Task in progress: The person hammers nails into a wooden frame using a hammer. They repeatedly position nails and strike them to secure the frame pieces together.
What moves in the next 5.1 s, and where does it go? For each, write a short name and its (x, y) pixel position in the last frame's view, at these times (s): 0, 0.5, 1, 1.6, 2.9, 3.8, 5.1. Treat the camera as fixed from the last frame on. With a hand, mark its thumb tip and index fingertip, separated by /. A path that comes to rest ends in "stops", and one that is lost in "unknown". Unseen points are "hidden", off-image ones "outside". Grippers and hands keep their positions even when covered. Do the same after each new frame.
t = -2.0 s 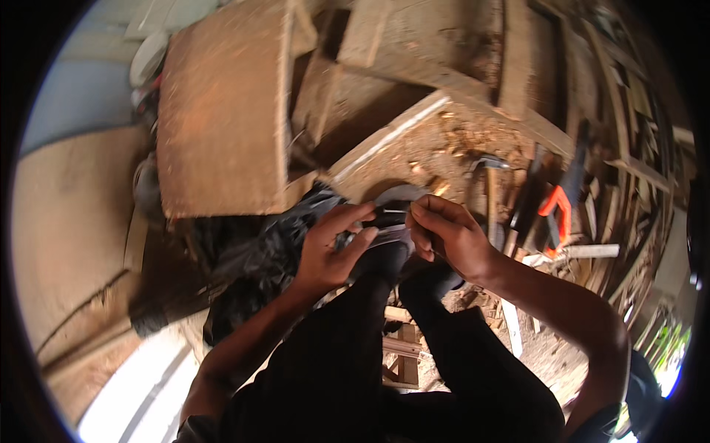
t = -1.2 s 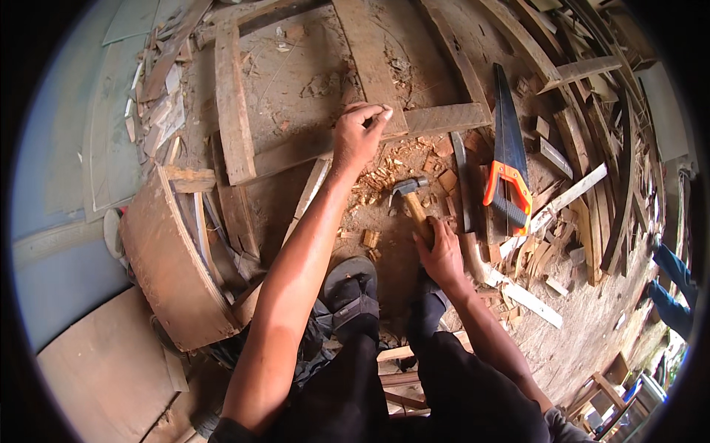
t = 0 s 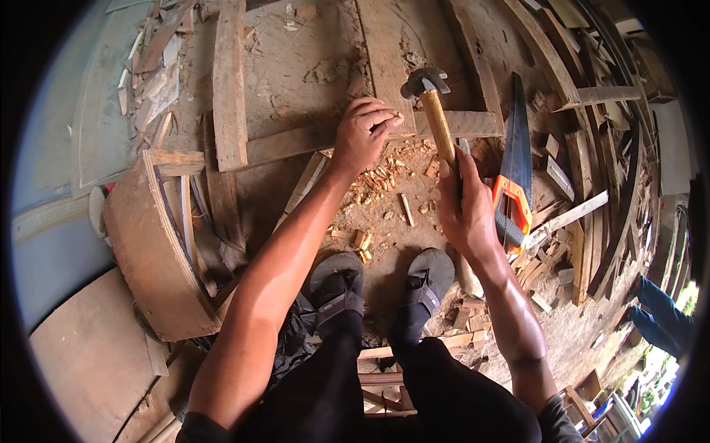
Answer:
claw hammer with wooden handle: (439, 127) (438, 139) (437, 136) (446, 145) (452, 134) (451, 139) (459, 150)
left hand: (399, 119)/(393, 115) (403, 125)/(399, 117) (401, 126)/(397, 117) (407, 120)/(405, 115) (407, 125)/(404, 116) (408, 126)/(404, 119) (388, 81)/(377, 115)
right hand: (442, 171)/(449, 151) (437, 187)/(448, 161) (440, 186)/(451, 159) (444, 185)/(451, 167) (446, 188)/(461, 157) (450, 190)/(461, 164) (461, 189)/(449, 207)

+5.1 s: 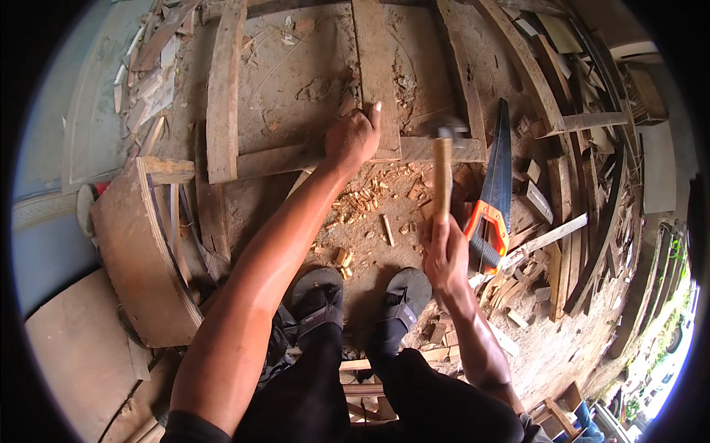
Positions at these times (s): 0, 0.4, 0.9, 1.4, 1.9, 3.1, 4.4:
claw hammer with wooden handle: (443, 177) (441, 178) (483, 173) (466, 210) (418, 191) (432, 187) (396, 253)
left hand: (380, 105)/(366, 136) (380, 105)/(366, 133) (376, 105)/(362, 133) (380, 106)/(368, 137) (383, 107)/(370, 131) (373, 104)/(361, 129) (304, 322)/(304, 319)
right hand: (442, 215)/(430, 231) (439, 221)/(431, 237) (459, 224)/(439, 231) (433, 239)/(428, 232) (418, 226)/(421, 232) (421, 226)/(416, 233) (381, 284)/(384, 298)

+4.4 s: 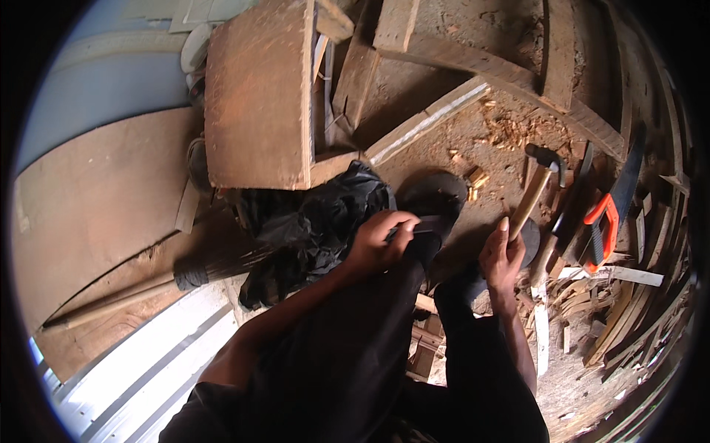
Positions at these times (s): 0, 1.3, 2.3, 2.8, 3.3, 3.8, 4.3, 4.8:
claw hammer with wooden handle: (530, 196) (504, 214) (502, 214) (588, 134) (587, 123) (569, 125) (577, 126) (589, 128)
small metal nail: hidden (517, 84) (540, 82) (548, 91) stops
left hand: (410, 224)/(411, 220) (513, 92)/(518, 92) (546, 87)/(543, 84) (550, 92)/(547, 86) (550, 93)/(548, 86) (549, 94)/(546, 87) (548, 93)/(545, 86) (541, 77)/(541, 69)
right hand: (503, 220)/(497, 237) (479, 241)/(476, 255) (480, 240)/(475, 253) (574, 167)/(550, 184) (575, 158)/(556, 179) (562, 158)/(550, 182) (565, 162)/(550, 182) (575, 163)/(552, 185)

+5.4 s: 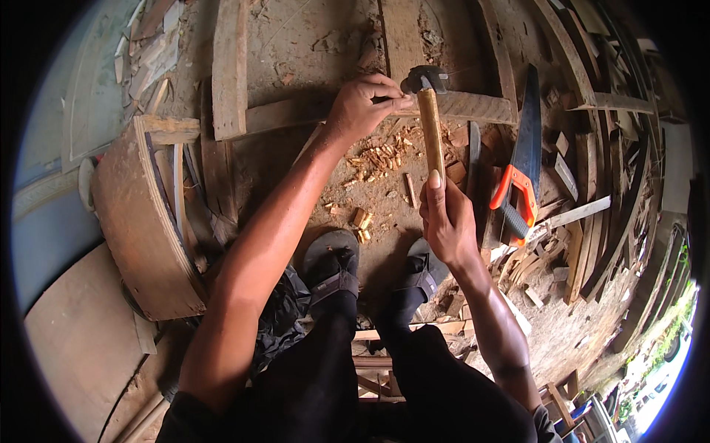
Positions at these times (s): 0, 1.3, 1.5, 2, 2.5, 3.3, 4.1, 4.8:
claw hammer with wooden handle: (432, 130) (435, 131) (449, 127) (484, 142) (448, 125) (428, 119) (483, 110) (447, 70)
left hand: (406, 105)/(402, 97) (405, 103)/(405, 96) (386, 81)/(396, 76) (409, 75)/(383, 78) (411, 76)/(388, 75) (403, 76)/(382, 73) (407, 75)/(377, 76) (410, 70)/(391, 73)
right hand: (431, 176)/(425, 201) (432, 175)/(430, 198) (443, 174)/(435, 201) (453, 188)/(437, 203) (444, 172)/(433, 197) (434, 164)/(425, 198) (474, 164)/(450, 197) (468, 104)/(465, 132)

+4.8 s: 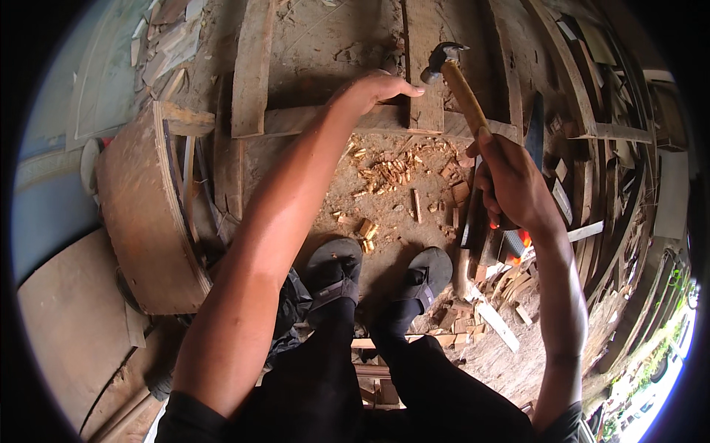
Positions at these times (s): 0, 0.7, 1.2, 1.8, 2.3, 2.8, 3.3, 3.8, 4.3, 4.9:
claw hammer with wooden handle: (466, 100) (455, 108) (460, 104) (461, 109) (475, 128) (480, 137) (517, 121) (510, 171) (447, 159) (435, 161)
left hand: (424, 92)/(405, 93) (410, 89)/(412, 93) (416, 94)/(405, 90) (423, 95)/(405, 89) (424, 97)/(403, 89) (417, 96)/(400, 90) (421, 99)/(400, 96) (426, 97)/(403, 103) (418, 96)/(398, 102) (394, 66)/(379, 75)
right hand: (483, 134)/(475, 158) (478, 149)/(483, 169) (484, 138)/(492, 175) (489, 142)/(492, 172) (475, 177)/(469, 198) (474, 196)/(466, 214) (502, 178)/(486, 195) (468, 209)/(461, 210) (447, 199)/(452, 206) (434, 206)/(442, 206)

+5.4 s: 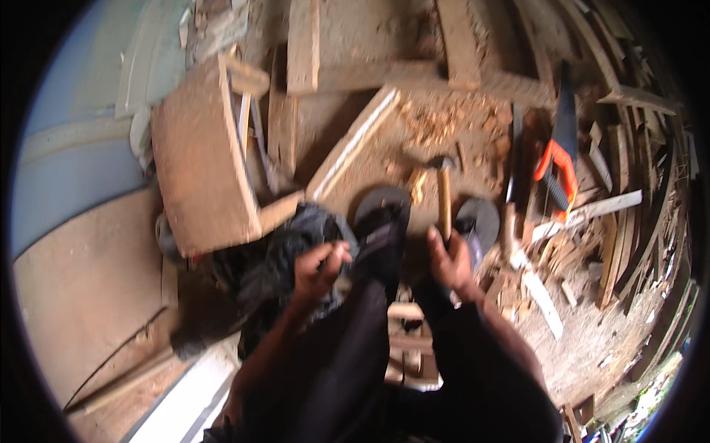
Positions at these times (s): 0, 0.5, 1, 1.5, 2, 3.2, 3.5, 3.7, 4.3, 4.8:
claw hammer with wooden handle: (445, 197) (438, 200) (429, 197) (457, 202) (444, 199) (437, 197) stops
small metal nail: hidden hidden hidden hidden (443, 114) (454, 83) (457, 84) (452, 79) (449, 79) (442, 76)
left hand: (340, 251)/(345, 251) (311, 247)/(307, 236) (306, 243)/(305, 241) (368, 160)/(370, 151) (439, 114)/(444, 107) (457, 87)/(449, 80) (459, 88)/(453, 81) (456, 84)/(447, 79) (454, 87)/(447, 69) (452, 86)/(443, 65)

